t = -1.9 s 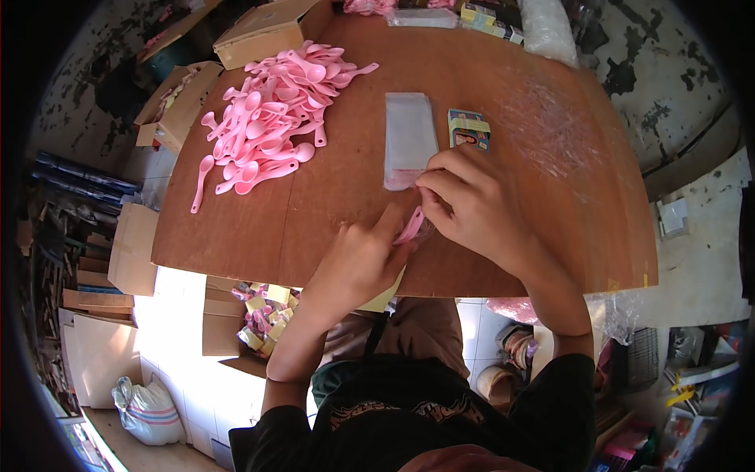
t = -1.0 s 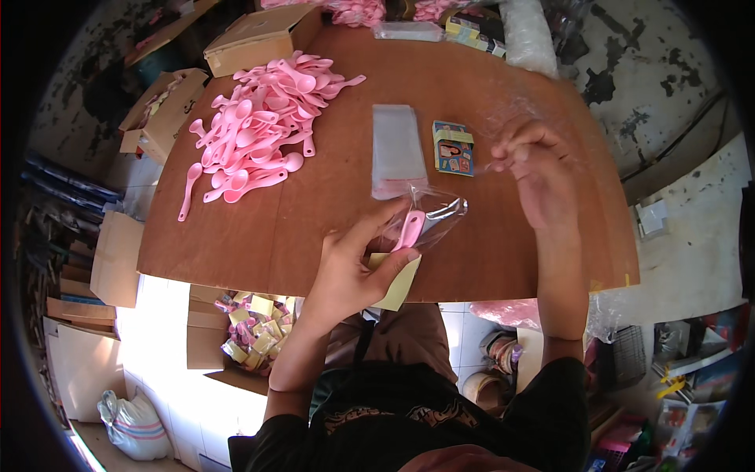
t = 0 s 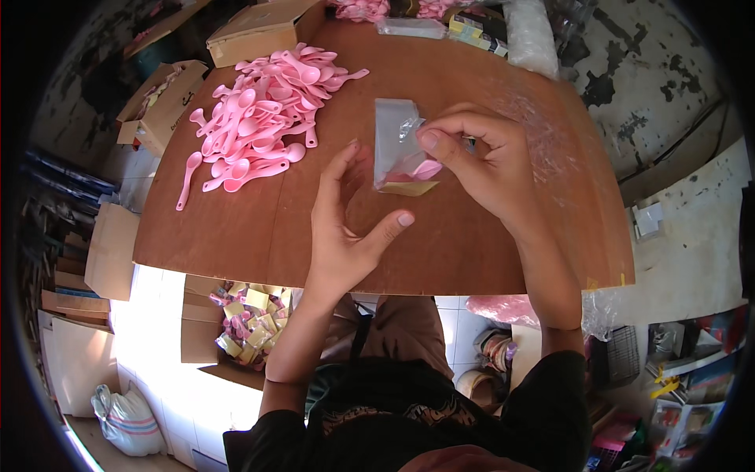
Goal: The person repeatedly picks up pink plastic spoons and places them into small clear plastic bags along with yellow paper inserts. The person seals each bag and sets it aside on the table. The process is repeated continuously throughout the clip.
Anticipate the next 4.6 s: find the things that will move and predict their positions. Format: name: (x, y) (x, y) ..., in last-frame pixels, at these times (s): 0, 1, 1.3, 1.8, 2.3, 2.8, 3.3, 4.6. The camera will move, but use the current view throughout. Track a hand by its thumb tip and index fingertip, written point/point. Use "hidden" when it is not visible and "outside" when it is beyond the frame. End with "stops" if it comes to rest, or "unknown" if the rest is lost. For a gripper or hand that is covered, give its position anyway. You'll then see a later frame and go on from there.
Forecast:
clear bag packed with pink spoon and yellow card: (410, 173) (404, 214) (402, 217) (401, 217) (399, 223) (397, 224) (393, 224) hidden
left hand: (411, 219)/(357, 143) (389, 196)/(390, 182) (378, 194)/(381, 186) (375, 192)/(377, 182) (374, 194)/(381, 184) (364, 196)/(378, 189) (373, 193)/(374, 178) (248, 333)/(243, 315)
right hand: (433, 139)/(432, 132) (427, 188)/(416, 181) (425, 190)/(415, 183) (428, 191)/(420, 181) (430, 200)/(419, 194) (433, 205)/(418, 201) (418, 219)/(416, 204) (410, 201)/(406, 176)

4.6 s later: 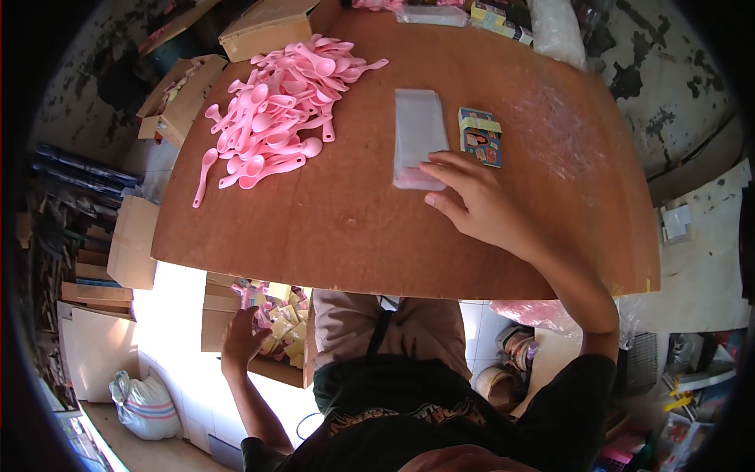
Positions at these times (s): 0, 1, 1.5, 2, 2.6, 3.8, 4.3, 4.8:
clear plastic bag: (419, 139) (407, 206) (377, 202) (374, 201) (385, 203) (414, 219) (429, 222) (389, 230)
yellow paper insert: hidden hidden (480, 138) (478, 137) (468, 151) (415, 228) (427, 249) (386, 256)
left hand: (266, 326)/(261, 308) (386, 215)/(402, 186) (381, 207)/(378, 185) (369, 202)/(368, 181) (379, 206)/(376, 180) (424, 204)/(427, 170) (457, 209)/(451, 157) (396, 231)/(387, 196)
right hand: (431, 198)/(427, 172) (427, 221)/(415, 211) (486, 164)/(482, 147) (489, 147)/(488, 144) (508, 140)/(507, 124) (442, 219)/(429, 198) (449, 214)/(438, 203) (392, 90)/(381, 84)

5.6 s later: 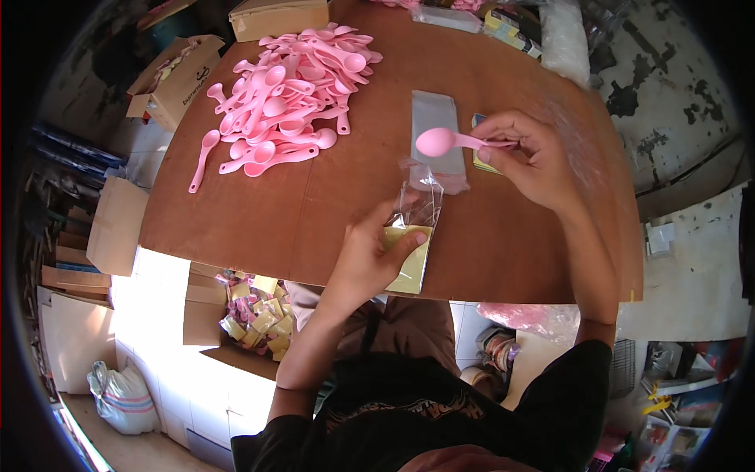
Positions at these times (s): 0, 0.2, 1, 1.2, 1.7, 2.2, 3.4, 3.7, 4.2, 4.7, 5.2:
clear plastic bag: (412, 230) (419, 233) (430, 249) (425, 258) (441, 266) (447, 269) (493, 200) (475, 179) (449, 207) (450, 218) (453, 236)
yellow paper insert: (406, 258) (411, 259) (423, 272) (415, 292) (430, 299) (433, 304) (489, 214) (474, 192) (447, 229) (447, 237) (451, 253)
pink plastic spoon: (462, 142) (468, 177) (436, 235) (438, 249) (448, 258) (454, 264) (494, 203) (465, 170) (436, 198) (433, 205) (437, 216)
left hand: (421, 235)/(414, 197) (424, 240)/(417, 202) (446, 247)/(439, 201) (444, 255)/(438, 198) (455, 271)/(453, 206) (454, 276)/(459, 211) (467, 237)/(445, 171) (457, 218)/(437, 149) (450, 208)/(444, 170) (425, 188)/(431, 175) (417, 201)/(432, 195)
right hand: (487, 141)/(478, 127) (485, 183)/(478, 169) (452, 203)/(452, 189) (459, 208)/(464, 195) (473, 212)/(477, 207) (485, 216)/(484, 208) (521, 164)/(514, 152) (502, 149)/(495, 144) (479, 188)/(470, 172) (477, 190)/(469, 180) (484, 208)/(474, 204)

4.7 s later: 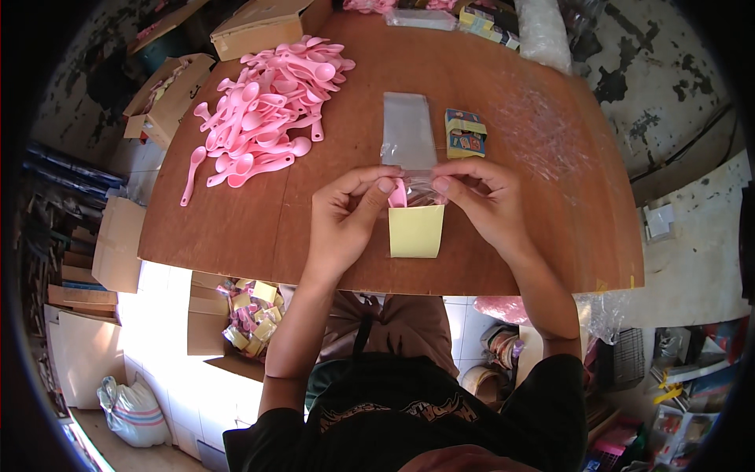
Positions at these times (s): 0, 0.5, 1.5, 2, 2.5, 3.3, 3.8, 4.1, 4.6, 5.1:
clear plastic bag: (416, 212) (419, 230) (268, 316) hidden hidden hidden hidden hidden hidden hidden
yellow paper insert: (415, 231) (418, 247) hidden hidden hidden hidden hidden hidden hidden hidden
clear plastic bag: hidden hidden (408, 140) (407, 141) (384, 224) (377, 229) (386, 228) (389, 225) (404, 212) (356, 239)
yellow paper insert: hidden hidden (464, 131) (464, 131) (464, 131) (447, 159) (401, 209) (391, 223) (403, 223) (353, 267)
left hand: (387, 184)/(395, 171) (381, 198)/(395, 191) (282, 323)/(281, 299) (335, 346)/(350, 318) (371, 228)/(372, 221) (382, 210)/(374, 184) (400, 222)/(395, 190) (405, 213)/(405, 186) (418, 204)/(420, 176) (369, 247)/(363, 215)
right hand: (442, 183)/(434, 173) (451, 199)/(438, 195) (426, 218)/(418, 192) (420, 201)/(424, 163) (457, 190)/(448, 161) (501, 153)/(498, 146) (434, 187)/(433, 183) (429, 202)/(424, 192) (425, 226)/(416, 212) (350, 150)/(339, 136)

